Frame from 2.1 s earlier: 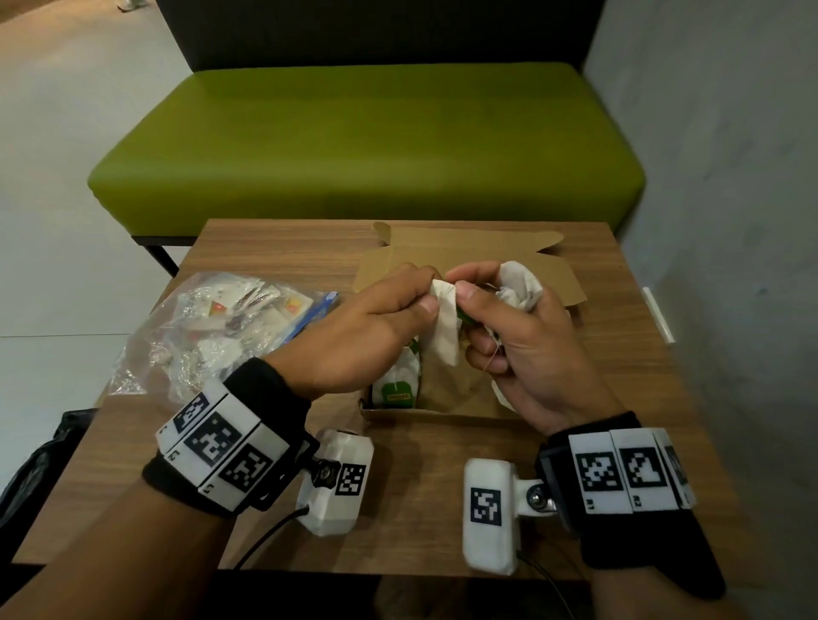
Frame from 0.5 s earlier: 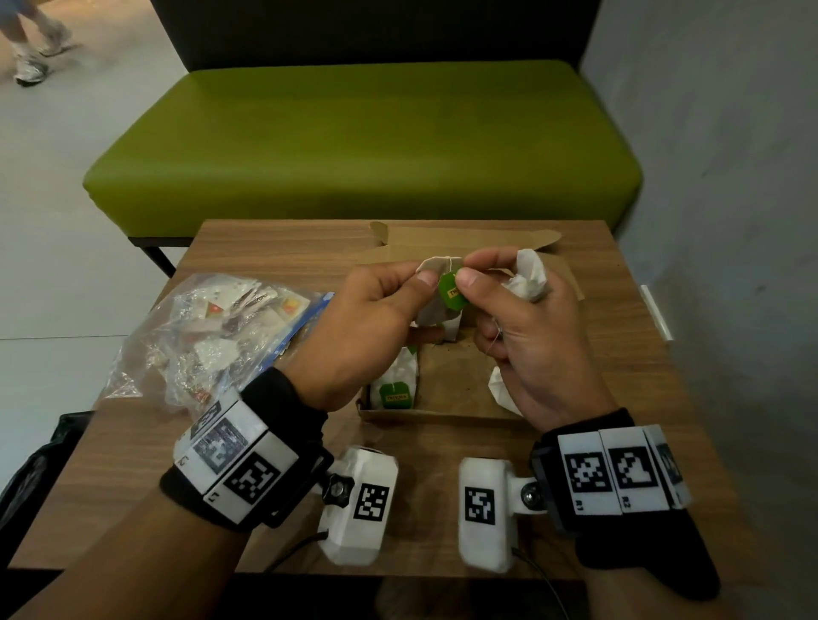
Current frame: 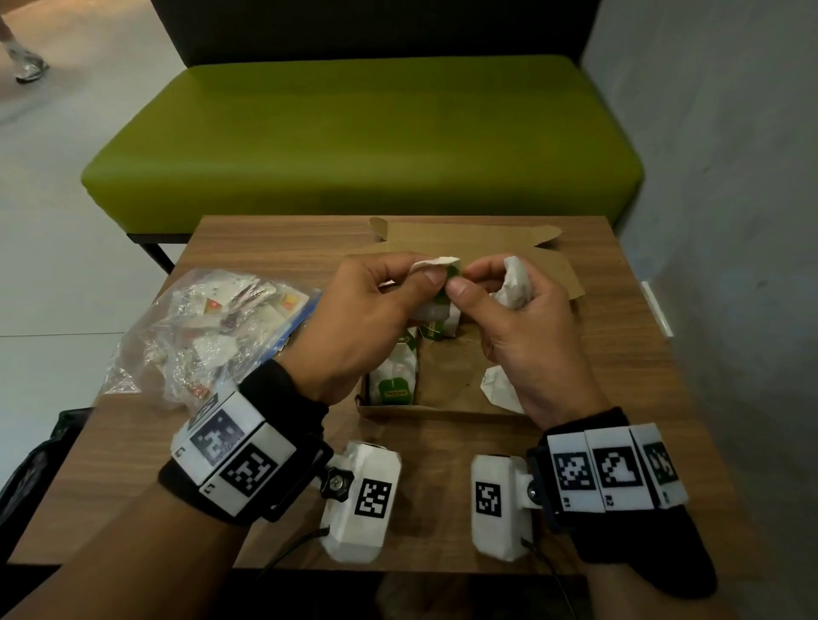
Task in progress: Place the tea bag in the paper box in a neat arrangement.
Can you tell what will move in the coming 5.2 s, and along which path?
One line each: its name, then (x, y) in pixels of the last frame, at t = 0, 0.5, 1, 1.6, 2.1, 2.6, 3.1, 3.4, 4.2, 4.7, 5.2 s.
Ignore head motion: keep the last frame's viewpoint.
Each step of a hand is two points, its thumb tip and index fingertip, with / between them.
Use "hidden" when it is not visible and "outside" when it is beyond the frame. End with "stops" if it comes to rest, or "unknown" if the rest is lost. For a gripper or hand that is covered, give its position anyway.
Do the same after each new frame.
white tea bag with green tag: (436, 286) (445, 297) (439, 320) (431, 313) (441, 329) stops
white tea bag with green tag: (501, 389) (501, 389) (501, 389) (501, 389) (501, 389) (513, 393) (387, 219) (434, 291) (433, 289) (428, 264) (381, 229)
bunch of white tea bags: (513, 285) (501, 296) (495, 312) (479, 301) (566, 258) (618, 246) (550, 290) (523, 263) (494, 272) (506, 262) (425, 303)
left hand: (440, 275)/(459, 271) (442, 263)/(452, 279) (380, 275)/(378, 278) (385, 310)/(374, 296) (517, 379)/(513, 321) (506, 407)/(535, 390) (375, 195)/(390, 213) (429, 280)/(442, 277) (435, 255)/(434, 276) (423, 233)/(427, 252) (367, 209)/(371, 217)
right hand: (453, 280)/(463, 279) (444, 301)/(457, 314) (449, 325)/(453, 327) (442, 310)/(450, 310) (521, 226)/(517, 248) (588, 178)/(574, 202) (512, 254)/(512, 270) (471, 260)/(462, 248) (446, 288)/(434, 263) (445, 258)/(443, 245) (392, 310)/(385, 316)

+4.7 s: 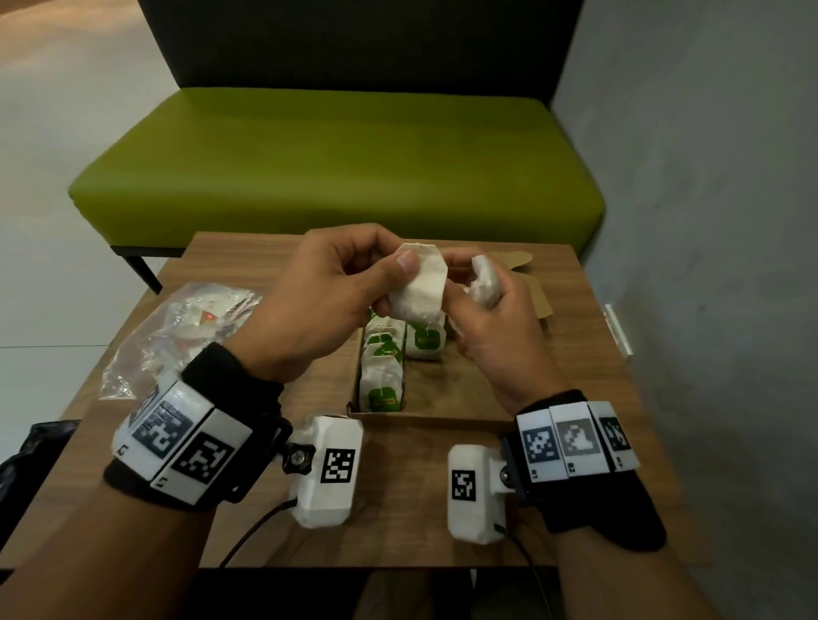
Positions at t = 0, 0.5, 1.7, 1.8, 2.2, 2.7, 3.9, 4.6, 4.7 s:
white tea bag with green tag: (418, 283) (380, 251) (408, 302) (410, 303) (401, 308) (382, 292) (431, 310) (419, 345) (419, 346)
bunch of white tea bags: (483, 283) (412, 317) (468, 258) (470, 258) (476, 251) (457, 267) (483, 305) (449, 334) (450, 334)
left hand: (412, 257)/(415, 273) (363, 233)/(366, 240) (403, 276)/(418, 294) (412, 277)/(423, 292) (407, 276)/(419, 307) (407, 286)/(417, 289) (395, 282)/(386, 290) (392, 320)/(376, 318) (393, 319)/(378, 318)
right hand: (430, 278)/(429, 267) (382, 323)/(376, 328) (414, 265)/(421, 264) (414, 265)/(425, 263) (419, 252)/(429, 260) (398, 279)/(414, 270) (436, 312)/(449, 318) (423, 346)/(430, 334) (423, 344)/(433, 335)

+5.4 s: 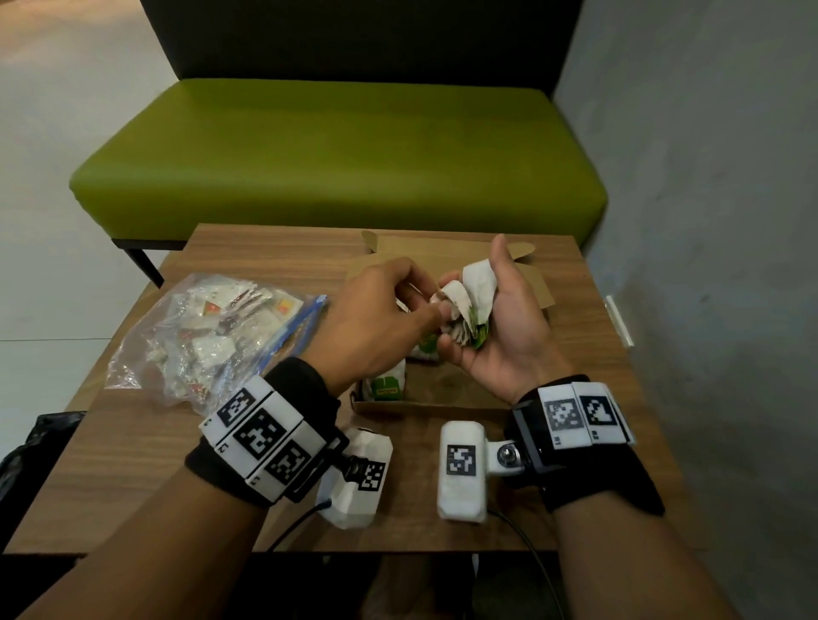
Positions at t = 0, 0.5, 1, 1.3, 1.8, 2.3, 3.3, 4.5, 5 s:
plain white tea bag: (454, 303) (432, 288) (408, 282) (413, 271) (411, 252) (408, 257) (419, 342) stops
white tea bag with green tag: hidden hidden hidden hidden hidden hidden hidden (431, 274) (422, 312)
bunch of white tea bags: (474, 304) (493, 321) (475, 307) (473, 293) (488, 302) (477, 313) (461, 335) (468, 326) (475, 325)
left hand: (453, 300)/(438, 290) (411, 270)/(411, 251) (410, 285)/(408, 234) (418, 269)/(417, 253) (390, 235)/(404, 250) (387, 240)/(403, 255) (390, 303)/(379, 310) (415, 268)/(418, 288) (424, 289)/(430, 274)
right hand: (506, 235)/(448, 281) (483, 270)/(480, 286) (428, 299)/(432, 292) (426, 289)/(427, 295) (450, 297)/(435, 262) (432, 288)/(417, 267) (434, 345)/(436, 348) (444, 291)/(451, 294) (429, 315)/(435, 308)

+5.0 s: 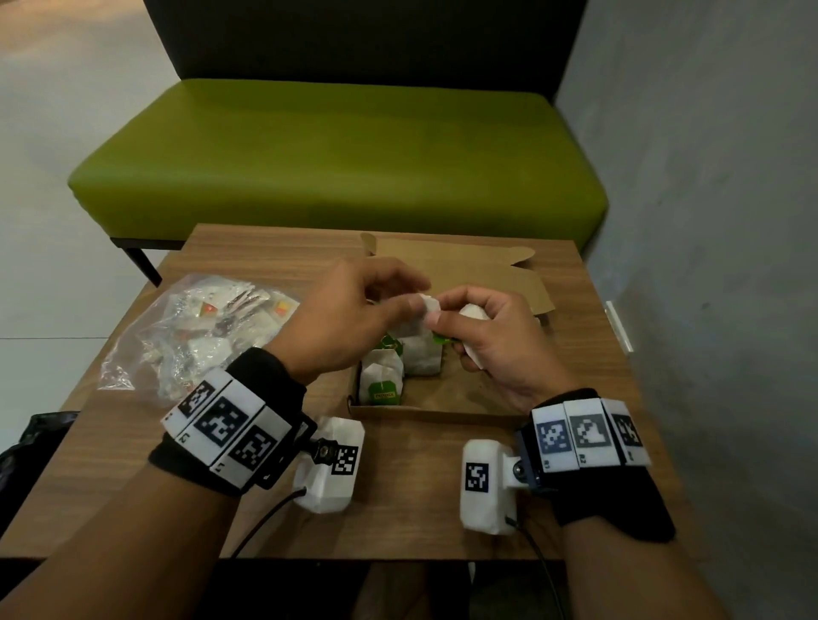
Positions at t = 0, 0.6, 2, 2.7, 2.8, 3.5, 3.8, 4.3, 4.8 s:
white tea bag with green tag: (421, 316) (428, 279) (389, 252) (384, 244) (384, 253) (412, 334) (408, 335) (415, 324) (432, 356)
bunch of white tea bags: (474, 330) (485, 311) (452, 347) (468, 348) (470, 328) (482, 335) (481, 333) (475, 316) (482, 357)
left hand: (424, 293)/(430, 278) (429, 274)/(428, 255) (375, 218)/(379, 234) (365, 205)/(367, 220) (372, 213)/(375, 226) (427, 303)/(418, 309) (424, 307)/(418, 309) (422, 281)/(419, 287) (407, 292)/(405, 294)
right hand: (429, 319)/(434, 312) (438, 290)/(439, 287) (411, 314)/(409, 339) (427, 312)/(434, 332) (428, 307)/(440, 323) (443, 296)/(426, 294) (440, 296)/(435, 290) (420, 288)/(428, 284) (430, 334)/(443, 354)

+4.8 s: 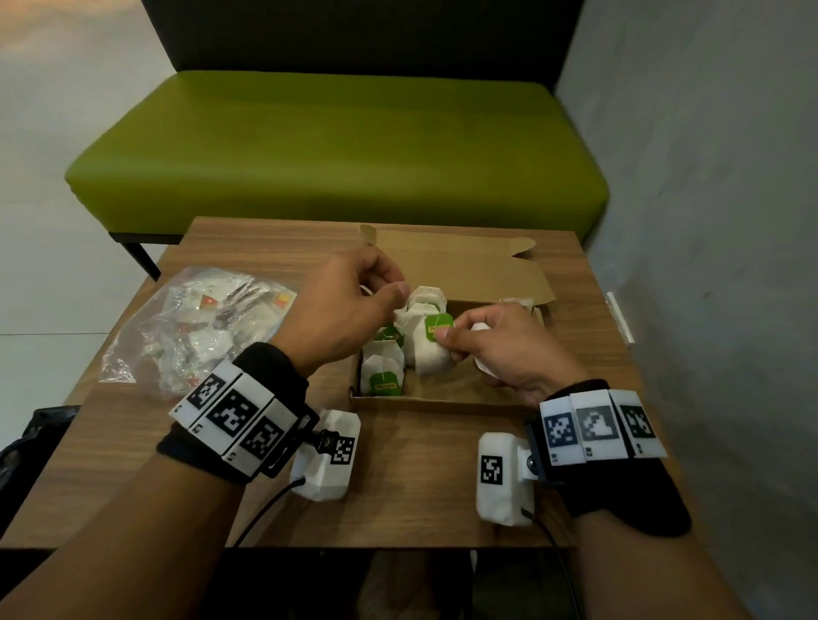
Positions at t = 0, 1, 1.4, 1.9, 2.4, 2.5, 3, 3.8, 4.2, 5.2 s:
white tea bag with green tag: hidden hidden (431, 298) (418, 276) (418, 291) (423, 288) (428, 319) (422, 355) (416, 349) (416, 349)
white tea bag with green tag: hidden hidden hidden (455, 318) hidden hidden hidden hidden (490, 330) (424, 278)
bunch of white tea bags: (483, 348) (477, 325) (453, 307) hidden hidden hidden hidden hidden hidden hidden
left hand: (408, 283)/(406, 285) (406, 289)/(397, 296) (450, 306)/(429, 287) (411, 271)/(409, 264) (423, 271)/(404, 245) (416, 256)/(404, 249) (418, 270)/(415, 277) (374, 321)/(367, 308) (367, 316)/(361, 305) (409, 250)/(411, 251)
right hand: (431, 325)/(443, 345) (463, 263)/(455, 295) (458, 271)/(428, 258) (433, 271)/(434, 266) (423, 286)/(414, 293) (425, 287)/(421, 290) (431, 312)/(428, 312) (426, 355)/(437, 350) (491, 267)/(472, 297) (427, 294)/(424, 288)

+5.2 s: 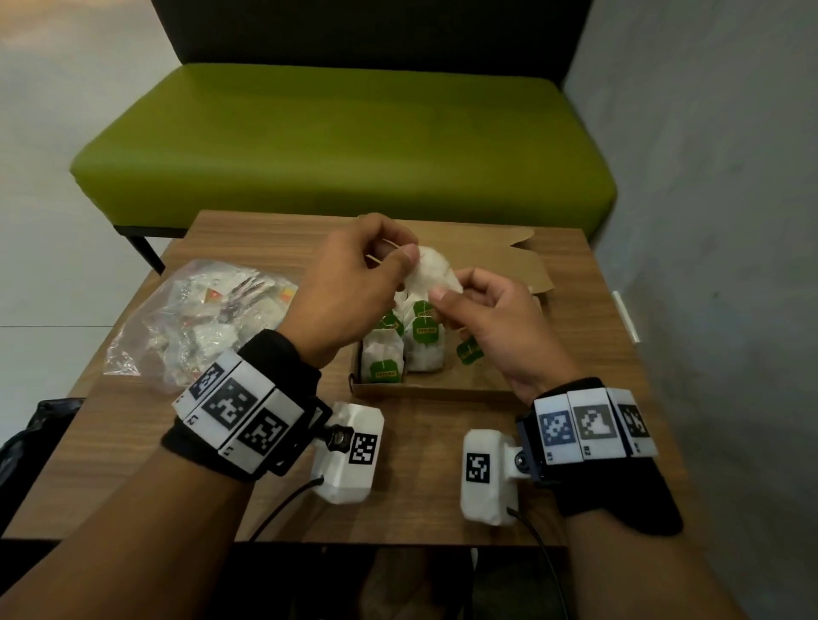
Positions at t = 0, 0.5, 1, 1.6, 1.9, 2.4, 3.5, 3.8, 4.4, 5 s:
white tea bag with green tag: (431, 274) (431, 259) (420, 255) (418, 252) (423, 286) (414, 299) (421, 285) (416, 273) (415, 294) (412, 291)
left hand: (416, 245)/(418, 246) (427, 256)/(427, 261) (406, 241)/(409, 265) (408, 229)/(420, 255) (445, 260)/(430, 284) (437, 275)/(427, 297) (418, 252)/(433, 279) (413, 242)/(428, 268) (422, 261)/(416, 273) (414, 254)/(414, 262)
right hand: (433, 290)/(431, 284) (422, 289)/(414, 284) (421, 287)/(403, 319) (428, 288)/(424, 311) (455, 268)/(444, 272) (447, 266)/(461, 261) (432, 290)/(399, 276) (426, 286)/(405, 312) (442, 274)/(448, 252) (415, 264)/(430, 259)

